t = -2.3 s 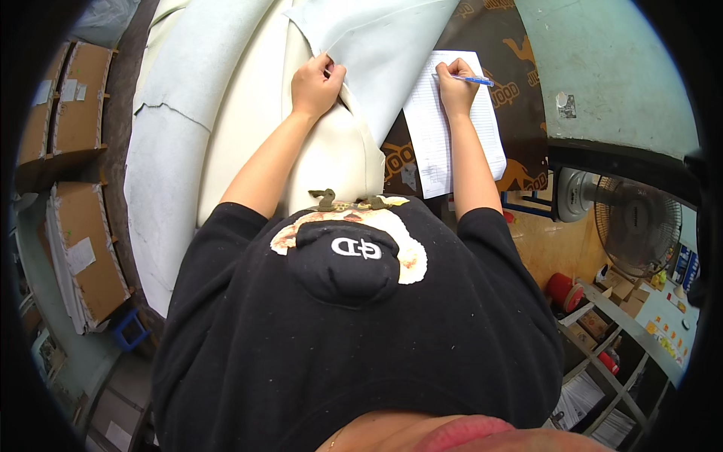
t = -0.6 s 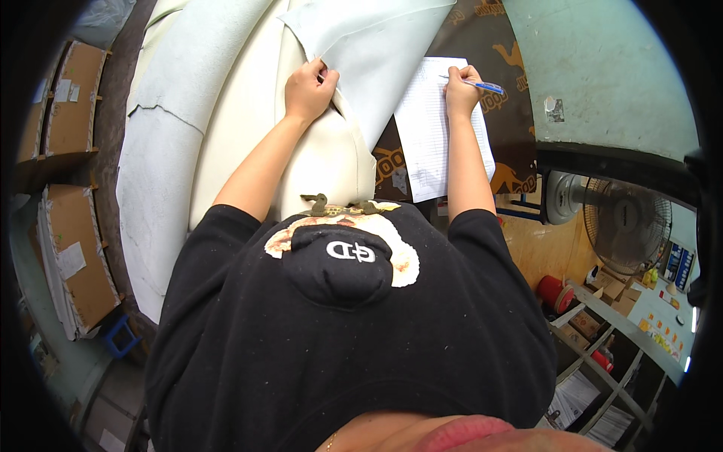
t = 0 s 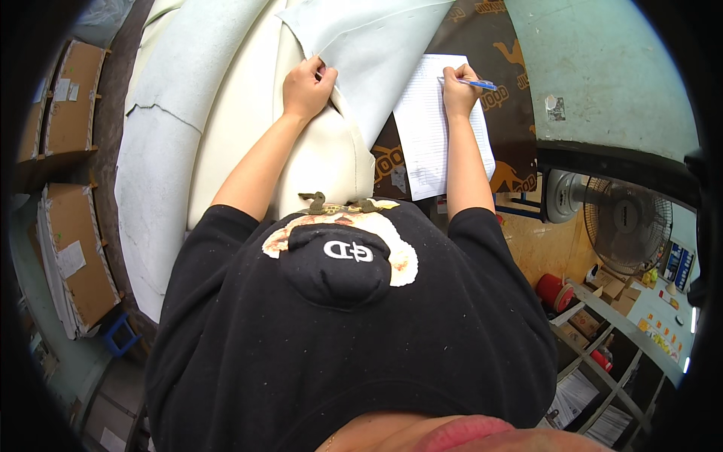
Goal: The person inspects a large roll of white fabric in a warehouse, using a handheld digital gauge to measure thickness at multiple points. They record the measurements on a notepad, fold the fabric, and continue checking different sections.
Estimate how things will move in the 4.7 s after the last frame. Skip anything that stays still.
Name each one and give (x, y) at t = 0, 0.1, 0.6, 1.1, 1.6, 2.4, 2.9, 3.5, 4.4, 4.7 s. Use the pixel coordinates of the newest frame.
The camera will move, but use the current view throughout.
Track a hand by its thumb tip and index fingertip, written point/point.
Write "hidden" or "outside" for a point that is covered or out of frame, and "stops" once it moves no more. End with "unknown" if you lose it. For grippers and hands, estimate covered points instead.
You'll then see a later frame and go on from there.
blue ballpoint pen: (470, 82) (471, 81) (487, 81) (481, 83) (478, 81) (476, 81) (476, 80) (477, 80) (473, 83) (419, 92)
large cream leather sheet: (324, 142) (324, 140) (325, 137) (324, 137) (325, 138) (325, 139) (325, 139) (326, 139) (325, 136) (319, 123)
left hand: (332, 70)/(324, 74) (332, 70)/(325, 74) (331, 66)/(322, 69) (330, 67)/(323, 71) (331, 66)/(324, 70) (331, 66)/(323, 70) (331, 66)/(323, 70) (330, 66)/(323, 69) (331, 67)/(323, 72) (301, 48)/(304, 37)
right hand: (448, 68)/(455, 82) (450, 67)/(455, 81) (467, 54)/(469, 69) (458, 65)/(462, 78) (454, 66)/(459, 79) (453, 66)/(458, 78) (453, 67)/(459, 79) (454, 66)/(459, 78) (456, 59)/(461, 61) (469, 95)/(483, 77)

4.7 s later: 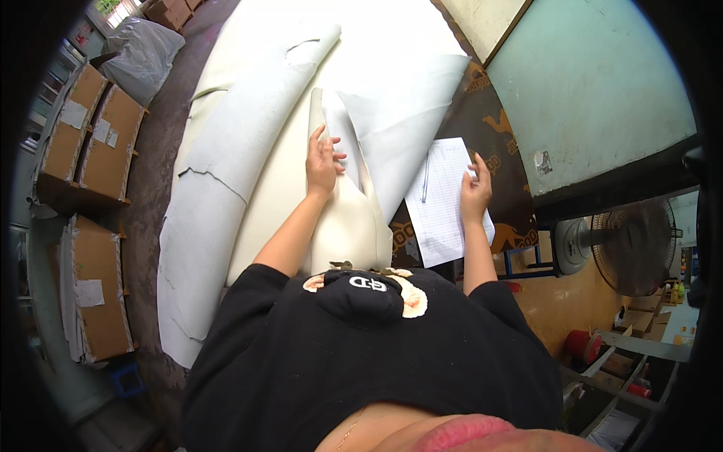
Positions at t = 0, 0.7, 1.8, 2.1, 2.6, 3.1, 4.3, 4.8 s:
rolled grey-white leather hide: (219, 175) (219, 175) (198, 210) (163, 253) (125, 248) (102, 285) (40, 298) (49, 294)
large cream leather sheet: (345, 209) (376, 141) outside stops
left hand: (328, 144)/(330, 135) (409, 177)/(413, 165) (231, 295)/(209, 273) (198, 291)/(194, 269) (149, 284)/(154, 280) (118, 267)/(121, 265) (46, 333)/(42, 331) (89, 312)/(94, 306)
right hand: (467, 175)/(477, 156) (515, 224)/(522, 213) (307, 150)/(303, 149) (327, 105)/(324, 118) (207, 112)/(212, 125) (127, 148)/(134, 156) (50, 253)/(51, 252) (145, 320)/(147, 321)

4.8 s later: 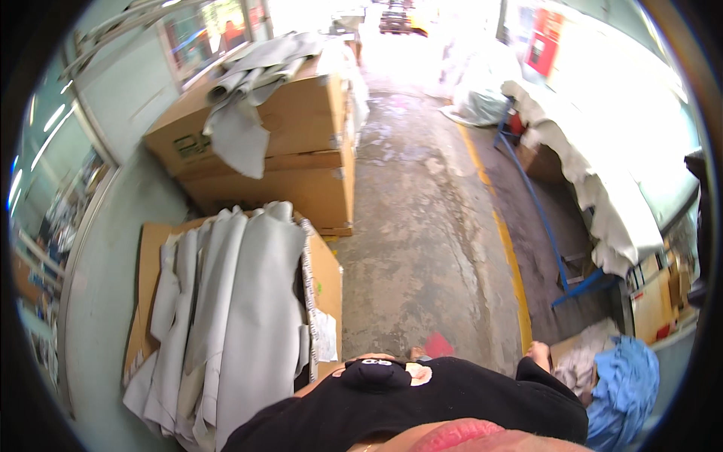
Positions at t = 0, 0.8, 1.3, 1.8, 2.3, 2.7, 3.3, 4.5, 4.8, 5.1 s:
black and orange digital gauge: hidden hidden hidden (634, 281) (634, 281) (634, 281) (629, 281) (672, 221) (669, 213) (667, 219)
orange gauge cap: hidden hidden hidden hidden hidden (665, 256) (655, 262) (660, 224) (655, 216) (633, 188)
left hand: (379, 371)/(381, 360) (458, 323)/(455, 319) (607, 248)/(608, 249) (632, 235)/(631, 227) (654, 244)/(655, 241) (657, 242)/(657, 232) (660, 237)/(657, 226) (667, 213)/(667, 219) (663, 204)/(664, 210) (637, 185)/(639, 187)
right hand: (533, 342)/(531, 344) (526, 419)/(524, 421) (536, 396)/(532, 399) (607, 351)/(603, 356) (632, 307)/(630, 310) (623, 292)/(623, 295) (621, 283)/(622, 290) (668, 229)/(665, 228) (666, 220)/(663, 220) (664, 228)/(662, 228)

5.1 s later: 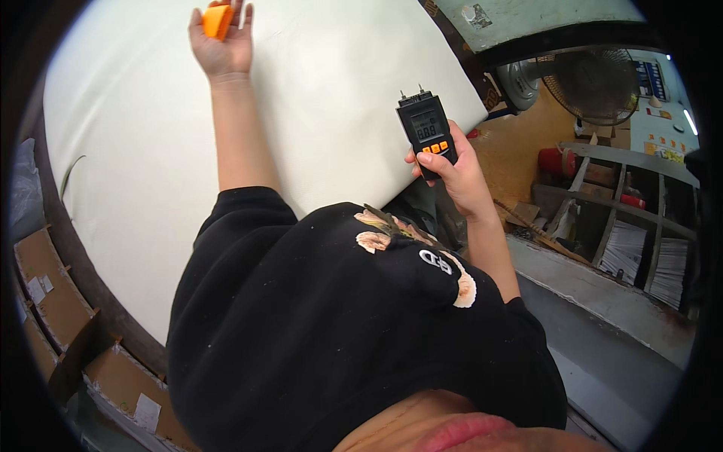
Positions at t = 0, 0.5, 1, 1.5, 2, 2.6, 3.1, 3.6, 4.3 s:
black and orange digital gauge: (427, 134) (465, 78) (475, 93) (507, 91) (439, 118) (461, 119) stops
orange gauge cap: (217, 20) (245, 31) (245, 29) (251, 28) hidden hidden hidden hidden hidden
left hand: (200, 20)/(221, 8) (233, 19)/(248, 14) (236, 18)/(251, 14) (240, 18)/(254, 13) (233, 17)/(250, 11) (230, 24)/(245, 16) (235, 15)/(251, 10) (234, 16)/(250, 11) (230, 20)/(247, 13)
right hand: (422, 147)/(421, 127) (456, 92)/(462, 76) (467, 106)/(467, 88) (503, 96)/(499, 93) (463, 116)/(459, 111) (479, 116)/(483, 115) stops

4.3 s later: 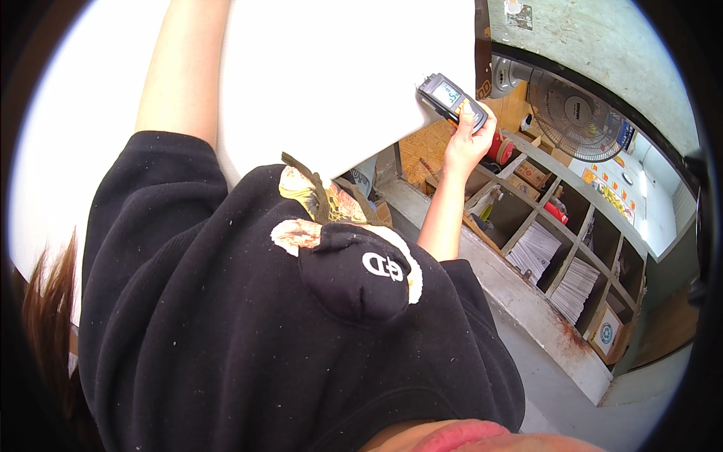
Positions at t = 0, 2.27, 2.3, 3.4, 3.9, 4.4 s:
large cream leather sheet: (277, 73) (285, 43) (279, 44) (289, 66) stops
black and orange digital gauge: (454, 102) (354, 128) (370, 124) (431, 27) (430, 27) (451, 37)
right hand: (466, 105)/(473, 104) (390, 125)/(375, 103) (409, 121)/(391, 96) (458, 27)/(454, 29) (456, 26)/(454, 30) (483, 51)/(464, 42)

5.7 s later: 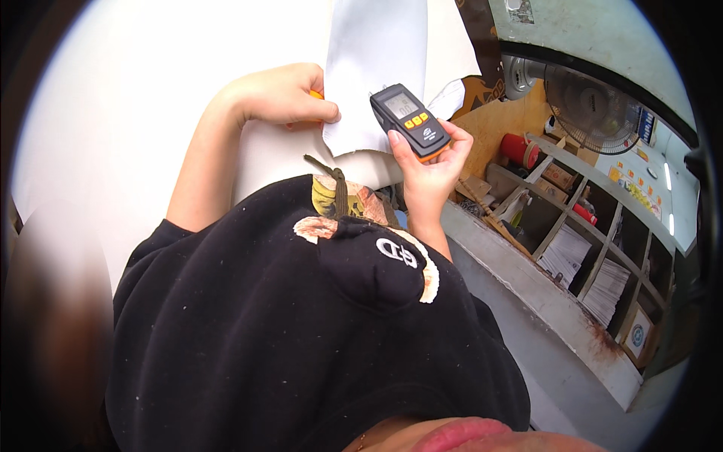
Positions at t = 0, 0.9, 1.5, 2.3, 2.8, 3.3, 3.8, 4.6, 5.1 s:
large cream leather sheet: (294, 45) (287, 46) (290, 40) (293, 39) (293, 39) (295, 41) (295, 40) (211, 70) (203, 72)
black and orange digital gauge: (410, 121) (408, 107) (478, 97) (459, 82) (458, 81) (457, 83) (457, 83) (447, 50) (397, 28)
orange gauge cap: (315, 96) (320, 93) (318, 92) (318, 93) (318, 91) (317, 93) (318, 93) (153, 129) (86, 163)
left hand: (333, 118)/(321, 123) (341, 114)/(323, 121) (342, 114)/(318, 121) (339, 112)/(323, 120) (339, 112)/(325, 119) (337, 114)/(322, 119) (339, 113)/(319, 120) (48, 190)/(53, 164) (77, 133)/(91, 118)
right hand: (393, 134)/(439, 123) (382, 114)/(437, 103) (479, 108)/(493, 103) (458, 92)/(477, 83) (456, 92)/(475, 84) (458, 91)/(476, 84) (458, 93)/(476, 85) (461, 61)/(467, 47) (406, 34)/(437, 5)

